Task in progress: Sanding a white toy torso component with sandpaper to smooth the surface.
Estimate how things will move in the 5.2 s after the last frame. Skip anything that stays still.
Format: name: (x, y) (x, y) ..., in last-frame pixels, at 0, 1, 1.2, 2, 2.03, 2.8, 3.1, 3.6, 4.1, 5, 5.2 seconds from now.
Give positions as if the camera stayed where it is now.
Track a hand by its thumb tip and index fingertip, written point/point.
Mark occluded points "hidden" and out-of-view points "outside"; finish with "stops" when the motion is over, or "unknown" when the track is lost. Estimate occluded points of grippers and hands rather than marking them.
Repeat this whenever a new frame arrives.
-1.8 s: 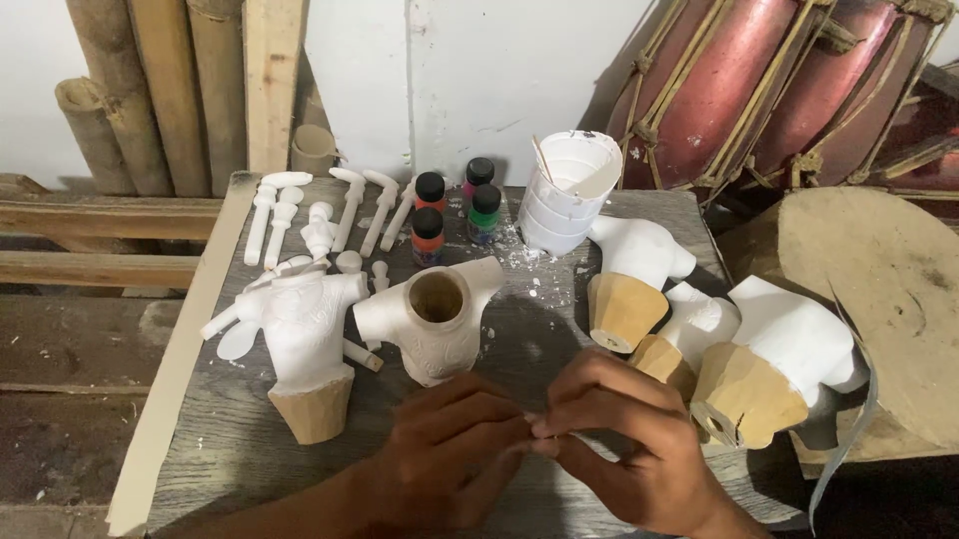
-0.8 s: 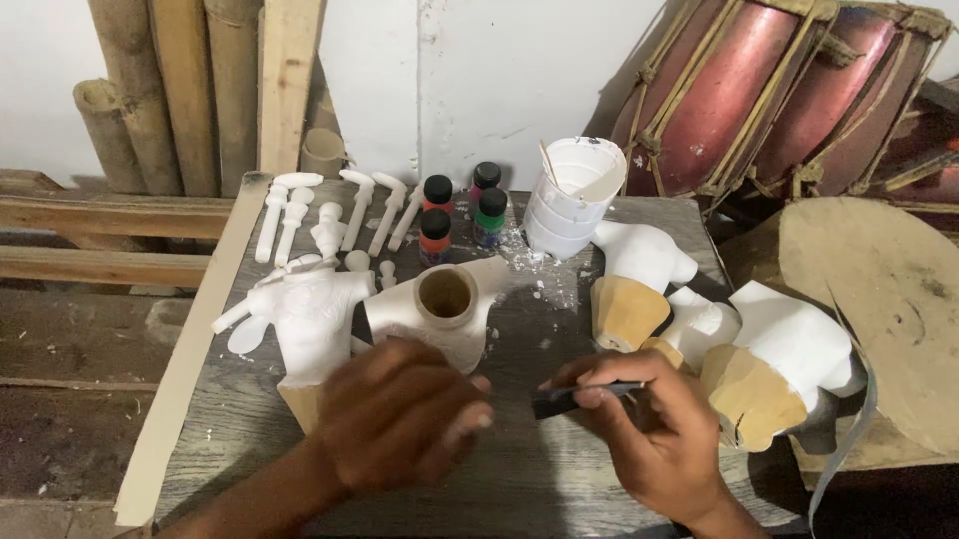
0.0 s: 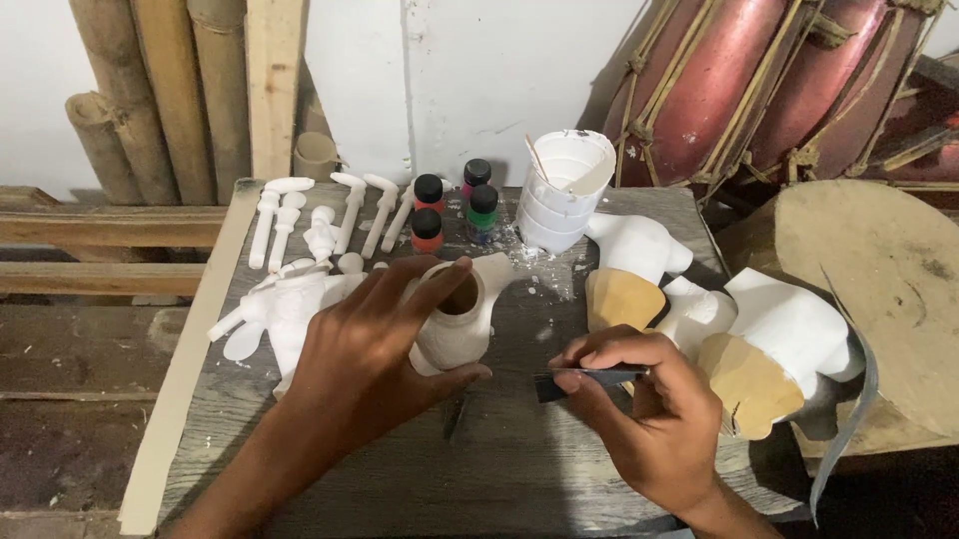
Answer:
white hollow-necked toy torso: (454, 317) (486, 335) (486, 352) (496, 375) (495, 375) (485, 383) (481, 378) (479, 381) (481, 382) (479, 363) (480, 365)
small dark sandpaper piece: (581, 380) (589, 364) (579, 373) (574, 392) (573, 392) (574, 413) (575, 410) (584, 401) (588, 399) (577, 384) (580, 379)
left hand: (483, 372)/(464, 268) (510, 375)/(462, 296) (515, 401)/(461, 320) (526, 441)/(512, 299) (526, 438)/(512, 303) (521, 430)/(504, 354) (520, 427)/(493, 342) (521, 427)/(494, 345) (523, 431)/(490, 338) (522, 414)/(485, 316) (522, 421)/(488, 320)
right hand: (566, 384)/(590, 368) (568, 366)/(570, 352) (548, 384)/(562, 360) (531, 387)/(555, 379) (531, 387)/(554, 379) (531, 402)/(559, 392) (534, 398)/(559, 389) (538, 388)/(566, 385) (540, 385)/(564, 388) (534, 367)/(557, 363) (539, 363)/(562, 361)

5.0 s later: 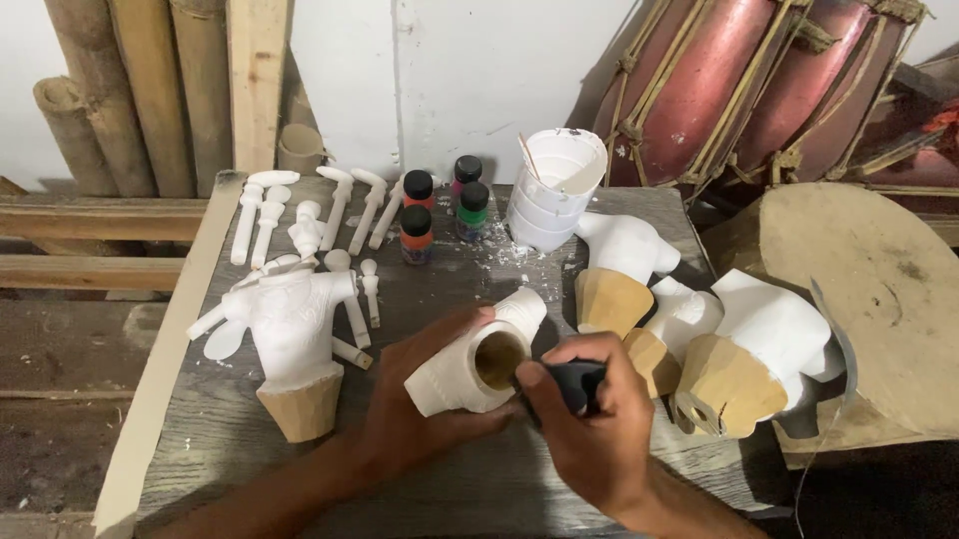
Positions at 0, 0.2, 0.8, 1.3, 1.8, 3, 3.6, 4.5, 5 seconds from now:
white hollow-necked toy torso: (475, 362) (476, 364) (468, 348) (475, 356) (455, 337) (462, 357) (470, 364) (465, 334) (465, 332)
small dark sandpaper piece: (574, 383) (577, 379) (550, 370) (540, 376) (530, 350) (528, 363) (530, 375) (524, 338) (508, 362)
left hand: (518, 414)/(482, 315) (519, 420)/(484, 319) (504, 396)/(474, 302) (506, 407)/(482, 305) (495, 390)/(464, 288) (500, 408)/(479, 305) (502, 423)/(487, 312) (505, 393)/(474, 289) (489, 370)/(477, 290)
right hand: (530, 366)/(554, 363) (536, 363)/(559, 361) (543, 351)/(563, 370) (536, 365)/(558, 362) (534, 383)/(518, 342) (535, 448)/(502, 404) (521, 417)/(516, 415) (519, 363)/(529, 348) (494, 405)/(503, 384)

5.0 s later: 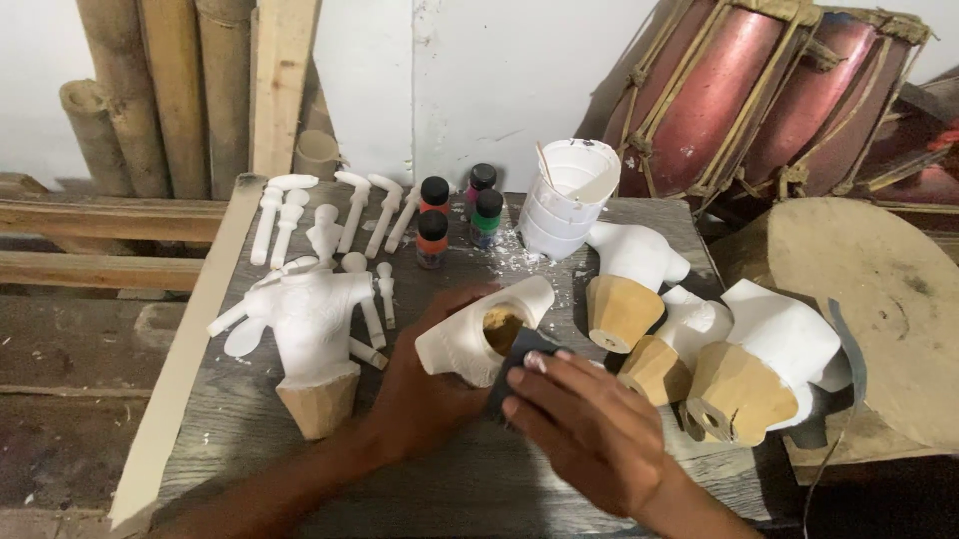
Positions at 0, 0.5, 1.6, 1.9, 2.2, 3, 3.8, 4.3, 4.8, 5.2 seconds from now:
white hollow-necked toy torso: (481, 334) (478, 324) (481, 319) (497, 297) (491, 308) (490, 320) stops
small dark sandpaper piece: (524, 364) (529, 335) (528, 333) (536, 314) (536, 324) (527, 342) (531, 333) (532, 335) (527, 347) (528, 347)
left hand: (504, 372)/(494, 293) (518, 374)/(490, 281) (518, 372)/(493, 277) (539, 351)/(513, 258) (519, 364)/(504, 268) (515, 362)/(504, 281) (519, 385)/(504, 285) (525, 378)/(500, 278) (519, 368)/(497, 277) (515, 360)/(496, 276)
right hand: (510, 406)/(519, 384) (567, 378)/(529, 360) (522, 363)/(527, 362) (560, 352)/(535, 338) (532, 360)/(526, 358) (510, 384)/(508, 373) (516, 364)/(532, 349) (523, 369)/(522, 366) (515, 377)/(524, 359) (510, 381)/(524, 362)

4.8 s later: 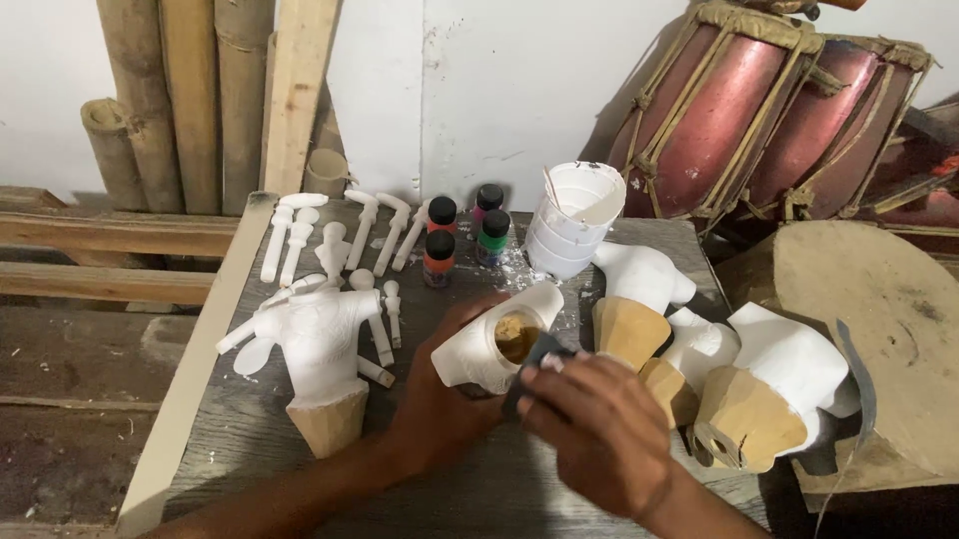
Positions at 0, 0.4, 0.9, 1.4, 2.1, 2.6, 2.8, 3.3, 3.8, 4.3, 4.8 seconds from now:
small dark sandpaper piece: (535, 368) (536, 368) (547, 339) (548, 335) (543, 355) (533, 364) (545, 341) (548, 338) (538, 360) (536, 364) (532, 374)
right hand: (522, 398)/(532, 380) (517, 402)/(532, 384) (556, 387)/(542, 374) (565, 388)/(545, 369) (539, 387)/(533, 391) (518, 404)/(522, 399) (562, 394)/(543, 375) (560, 379)/(545, 373) (524, 392)/(534, 386) (516, 406)/(531, 397) (508, 414)/(514, 395)

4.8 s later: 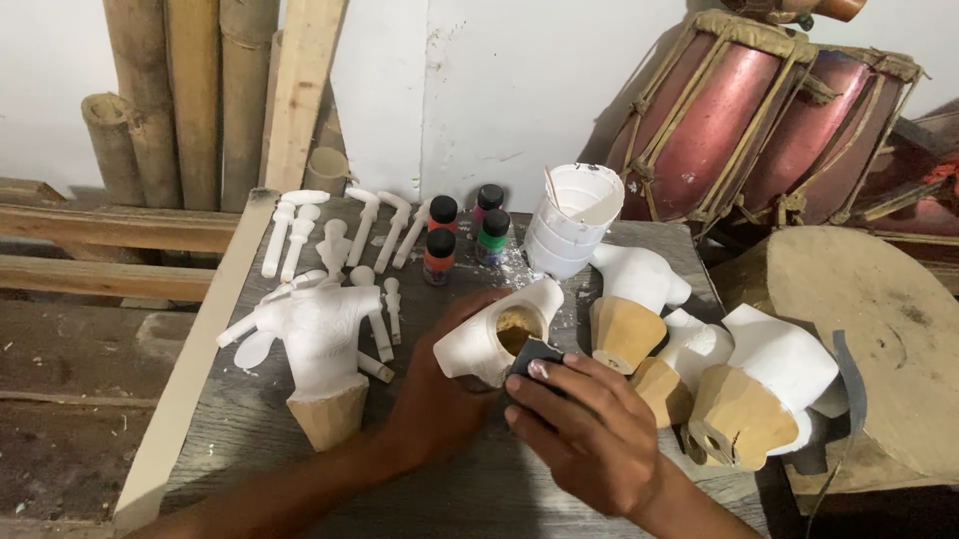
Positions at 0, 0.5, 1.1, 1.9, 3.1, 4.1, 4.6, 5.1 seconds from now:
white hollow-necked toy torso: (496, 335) (496, 334) (497, 334) (517, 351) (511, 380) (503, 394) stops
small dark sandpaper piece: (533, 368) (581, 322) (596, 329) (593, 341) (529, 410) (536, 376) (523, 396) (538, 372)
left hand: (520, 372)/(508, 295) (542, 383)/(507, 291) (542, 385)/(505, 289) (538, 405)/(508, 289) (530, 446)/(518, 314) (525, 399)/(512, 307) (527, 399)/(511, 310) (533, 408)/(503, 317)
right hand: (510, 408)/(516, 388) (601, 352)/(576, 332) (622, 346)/(634, 322) (613, 358)/(624, 345) (525, 462)/(518, 461) (529, 407)/(528, 379) (509, 467)/(509, 441) (537, 406)/(534, 391)

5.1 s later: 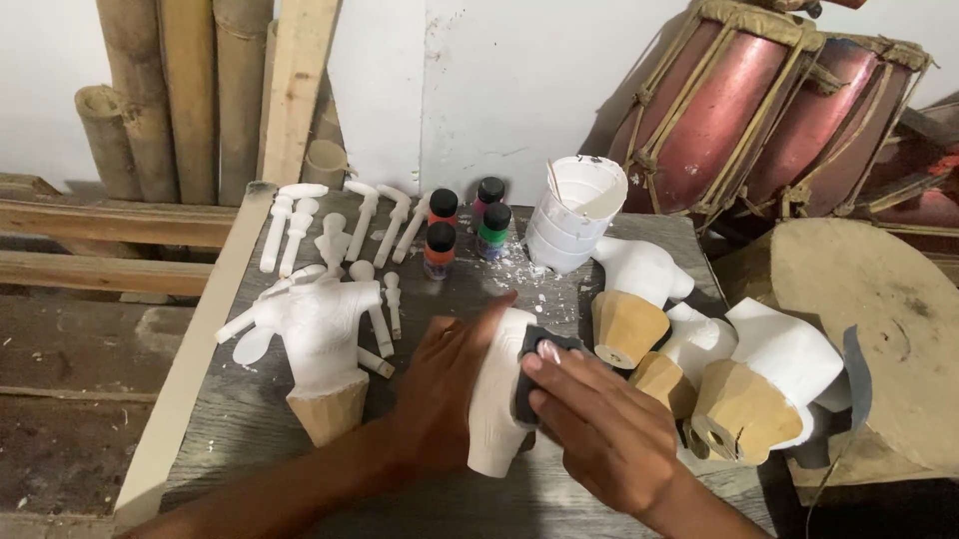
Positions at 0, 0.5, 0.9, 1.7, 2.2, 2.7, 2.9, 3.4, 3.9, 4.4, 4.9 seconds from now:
small dark sandpaper piece: (541, 367) (533, 387) (529, 413) (544, 369) (526, 400) (538, 373) (534, 384) (530, 382) (545, 363) stops
left hand: (536, 403)/(505, 312) (517, 390)/(502, 312) (513, 388)/(503, 313) (534, 410)/(501, 310) (513, 384)/(505, 297) (533, 416)/(511, 292) (521, 400)/(511, 298) (524, 386)/(511, 299) (530, 393)/(509, 306) (532, 391)/(508, 298) (523, 436)/(517, 294)
right hand: (540, 402)/(537, 386) (516, 438)/(523, 409) (533, 500)/(517, 473) (541, 398)/(534, 385) (515, 459)/(516, 453) (539, 419)/(530, 407) (536, 442)/(526, 427) (525, 451)/(522, 428) (543, 401)/(537, 391) (542, 408)/(537, 390) (575, 413)/(543, 383)

